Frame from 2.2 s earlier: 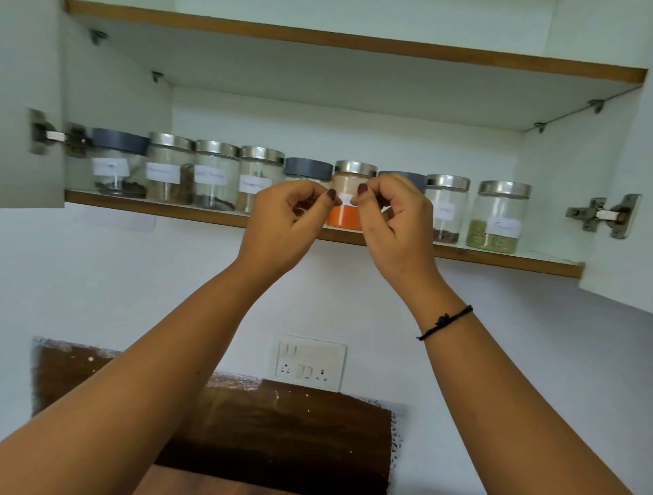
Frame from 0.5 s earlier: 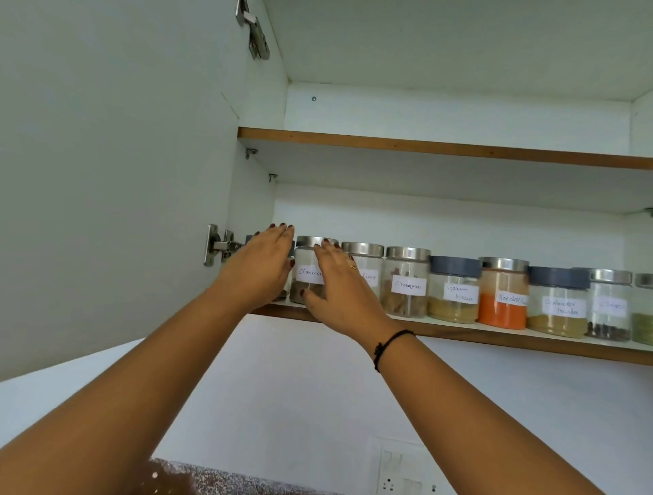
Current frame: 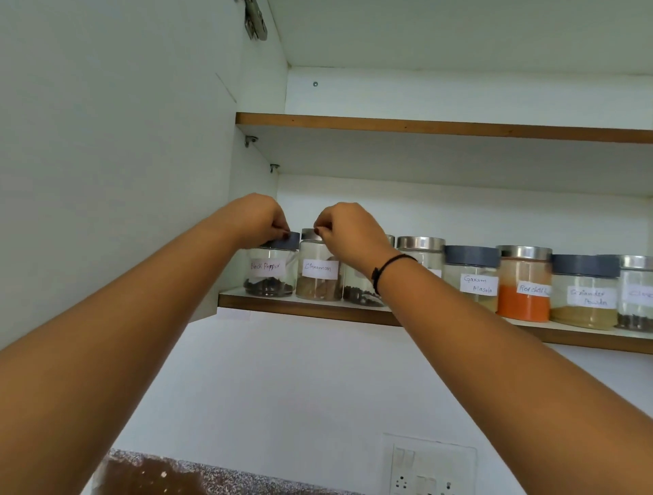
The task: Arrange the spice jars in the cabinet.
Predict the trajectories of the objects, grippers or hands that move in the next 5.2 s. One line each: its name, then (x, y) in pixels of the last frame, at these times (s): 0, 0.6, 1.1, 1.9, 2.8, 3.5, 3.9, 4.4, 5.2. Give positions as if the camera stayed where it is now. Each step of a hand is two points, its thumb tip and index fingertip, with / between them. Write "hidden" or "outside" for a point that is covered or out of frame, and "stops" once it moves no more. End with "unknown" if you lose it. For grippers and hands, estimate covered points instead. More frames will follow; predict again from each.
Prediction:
black pepper jar with grey lid: (270, 265) (272, 265) (277, 266) (281, 267) (284, 271) (308, 255) stops
black pepper jar with steel lid: (360, 284) (360, 284) (360, 284) (360, 284) (360, 284) (360, 284) (360, 284) (373, 270) (383, 270)
cinnamon jar with steel lid: (421, 257) (421, 257) (421, 257) (421, 257) (421, 257) (421, 257) (421, 257) (418, 275) (421, 276)
left hand: (283, 232)/(284, 235) (288, 235)/(288, 235) (292, 236)/(291, 235) (296, 238)/(295, 237) (298, 240)/(291, 246) (300, 216)/(298, 202) (315, 226)/(317, 214) (375, 233)/(384, 228) (379, 241)/(382, 235)
right hand: (320, 226)/(317, 231) (318, 229)/(316, 229) (310, 233)/(317, 228) (314, 234)/(315, 233) (318, 243)/(315, 245) (314, 229)/(315, 227) (343, 212)/(346, 220) (405, 227)/(425, 239) (410, 233)/(434, 234)

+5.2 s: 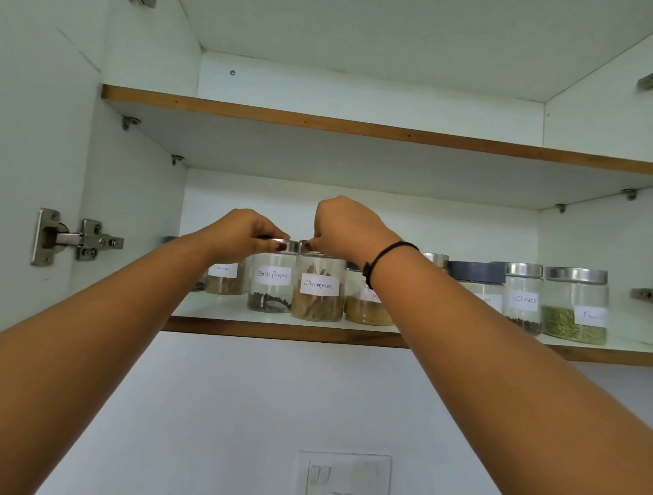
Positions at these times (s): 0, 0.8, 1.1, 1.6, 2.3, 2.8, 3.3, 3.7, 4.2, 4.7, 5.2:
black pepper jar with steel lid: (272, 277) (270, 275) (268, 274) (268, 273) (268, 273) (273, 258) stops
cinnamon jar with steel lid: (319, 283) (317, 279) (314, 277) (309, 276) (306, 275) (306, 282) stops
garam masala jar with grey lid: (367, 299) (367, 299) (367, 299) (367, 299) (367, 299) (367, 299) (367, 299) (380, 289) (380, 289) (369, 286) (358, 284)
red chilli powder jar: (436, 261) (436, 261) (436, 261) (436, 261) (436, 261) (436, 261) (436, 261) (422, 291) (420, 290) (408, 287) (395, 285)
left hand: (281, 245)/(288, 238) (278, 246)/(285, 240) (278, 248)/(283, 242) (278, 249)/(281, 245) (276, 246)/(277, 239) (284, 228)/(281, 211) (375, 255)/(380, 243) (373, 256)/(373, 257) (373, 255)/(372, 256) (364, 256)/(362, 256) (357, 257)/(356, 256)
right hand: (311, 237)/(332, 238) (311, 241)/(326, 240) (316, 240)/(322, 242) (309, 242)/(311, 245) (315, 249)/(310, 254) (316, 240)/(308, 243) (418, 237)/(423, 248) (417, 249)/(416, 248) (417, 248)/(412, 245) (403, 250)/(401, 245) (388, 251)/(390, 246)

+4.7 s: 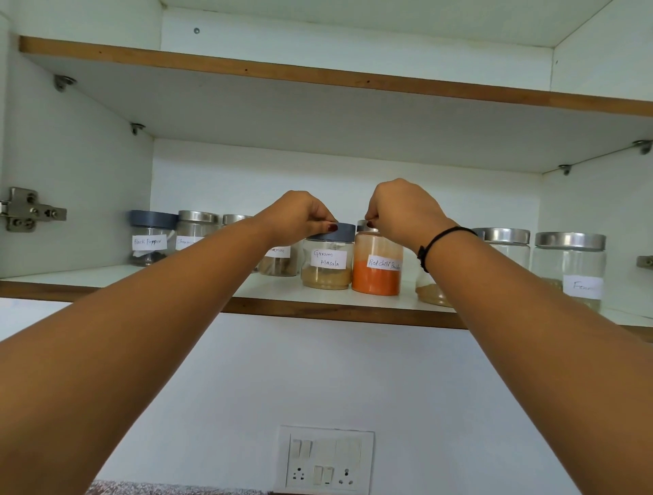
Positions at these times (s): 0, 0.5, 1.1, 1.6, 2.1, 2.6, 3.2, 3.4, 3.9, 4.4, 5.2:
garam masala jar with grey lid: (329, 256) (323, 255) (320, 254) (320, 254) (320, 254) (349, 242) stops
red chilli powder jar: (377, 258) (367, 257) (361, 256) (359, 256) (357, 257) (390, 267) stops
coriander powder jar with grey lid: (431, 287) (431, 287) (431, 287) (431, 287) (431, 287) (431, 287) (485, 274) (456, 269) (451, 268) (441, 266) (418, 262)
cloves jar with steel lid: (505, 248) (505, 248) (505, 248) (505, 248) (505, 248) (505, 248) (505, 248) (505, 248) (514, 270) (491, 267) (457, 263)
left hand: (330, 225)/(331, 226) (326, 227)/(328, 227) (323, 229)/(326, 227) (324, 228)/(326, 224) (325, 220)/(331, 211) (389, 219)/(397, 215) (533, 264)/(491, 239) (472, 263)/(462, 232) (461, 251)/(448, 233) (438, 249)/(434, 233) (410, 249)/(407, 238)
right hand: (374, 217)/(373, 212) (361, 219)/(364, 215) (357, 222)/(359, 218) (360, 227)/(359, 224) (353, 233)/(355, 228) (405, 210)/(394, 205) (518, 201)/(497, 186) (539, 222)/(520, 218) (522, 226)/(503, 224) (494, 227)/(489, 233) (459, 230)/(452, 233)

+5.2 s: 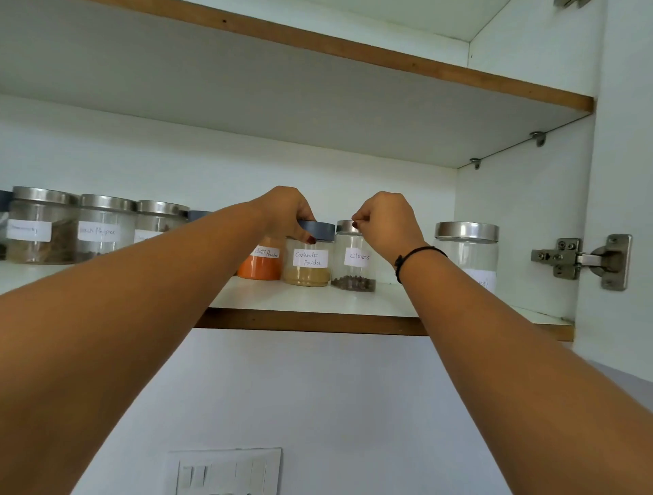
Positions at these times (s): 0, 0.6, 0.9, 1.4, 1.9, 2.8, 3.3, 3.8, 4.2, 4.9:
coriander powder jar with grey lid: (308, 254) (307, 253) (307, 253) (307, 253) (307, 253) (301, 232) stops
fennel jar with steel lid: (467, 257) (467, 257) (467, 257) (467, 257) (467, 257) (467, 257) (470, 270) (446, 266) (421, 262) (393, 261)
left hand: (312, 240)/(311, 229) (309, 239)/(310, 230) (309, 232)/(312, 223) (307, 234)/(309, 233) (310, 233)/(313, 220) (371, 228)/(371, 209) (485, 233)/(470, 216) (448, 238)/(442, 228) (422, 237)/(417, 225) (398, 236)/(387, 231)
right hand: (365, 220)/(358, 224) (370, 226)/(354, 224) (374, 234)/(362, 231) (371, 246)/(358, 229) (368, 249)/(358, 230) (430, 186)/(418, 180) (492, 218)/(479, 226) (458, 221)/(448, 228) (430, 227)/(427, 236) (408, 235)/(408, 246)

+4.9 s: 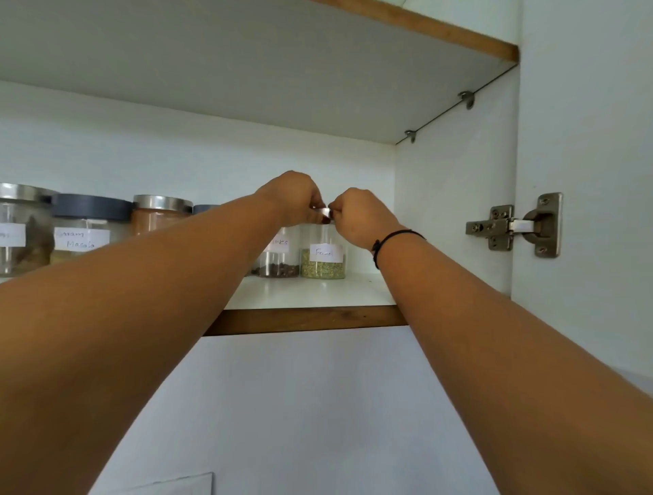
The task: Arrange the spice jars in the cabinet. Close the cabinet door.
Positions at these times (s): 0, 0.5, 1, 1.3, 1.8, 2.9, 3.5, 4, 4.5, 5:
left hand: (329, 216)/(319, 212) (329, 215)/(316, 212) (327, 207)/(318, 189) (323, 194)/(316, 185) (324, 179)/(315, 170) unknown
right hand: (340, 215)/(340, 227) (347, 223)/(340, 223) (346, 225)/(342, 217) (340, 215)/(341, 204) (330, 196)/(332, 180) unknown

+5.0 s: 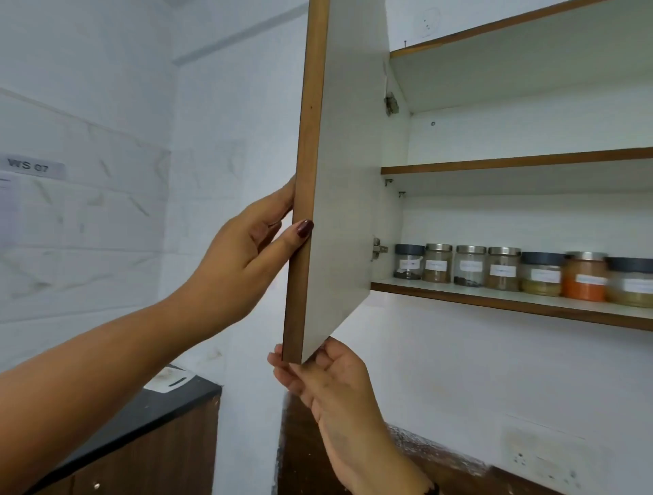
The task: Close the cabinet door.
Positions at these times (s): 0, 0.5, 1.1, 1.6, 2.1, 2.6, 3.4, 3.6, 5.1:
wood-veneer cabinet door: (342, 168) (431, 180) (482, 183) (487, 195) (493, 193) (498, 194) (502, 202) (502, 202) hidden
left hand: (306, 222)/(316, 175) (492, 270)/(462, 187) (643, 288)/(611, 213) (644, 284)/(622, 227) (632, 282)/(614, 232) (624, 278)/(607, 232) outside/(648, 270) outside unknown
right hand: (285, 352)/(291, 329) (434, 351)/(415, 364) (589, 363)/(571, 355) (606, 350)/(585, 343) (602, 339)/(585, 334) (593, 334)/(576, 330) outside outside unknown

